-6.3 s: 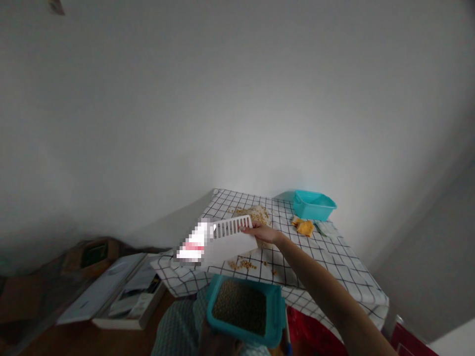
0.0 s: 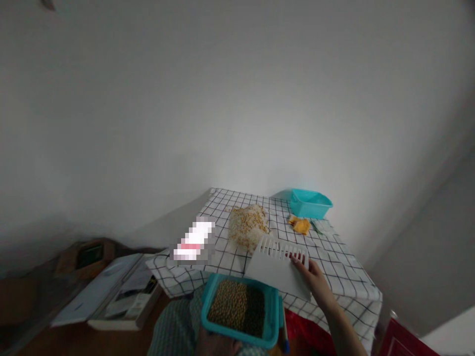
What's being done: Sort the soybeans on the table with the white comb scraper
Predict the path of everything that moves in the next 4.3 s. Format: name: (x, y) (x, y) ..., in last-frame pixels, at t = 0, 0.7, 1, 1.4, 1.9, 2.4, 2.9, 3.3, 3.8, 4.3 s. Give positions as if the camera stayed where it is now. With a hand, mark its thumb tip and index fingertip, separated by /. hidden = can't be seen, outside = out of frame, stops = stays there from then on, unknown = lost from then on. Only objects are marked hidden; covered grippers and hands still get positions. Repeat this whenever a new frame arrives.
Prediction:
white comb scraper: (278, 266) (289, 254) (290, 255) (288, 253) (286, 251) (283, 248) (282, 247) (280, 251) (278, 250) (266, 265)
small bunch of soybeans: hidden hidden hidden hidden hidden (258, 259) (258, 259) (259, 261) (259, 263) (257, 293)
right hand: (295, 258)/(290, 257) (303, 251)/(299, 246) (305, 250)/(301, 246) (303, 249)/(298, 246) (301, 246)/(296, 243) (299, 244)/(294, 242) (298, 243)/(292, 241) (296, 243)/(290, 241) (294, 246)/(288, 242) (284, 259)/(277, 255)

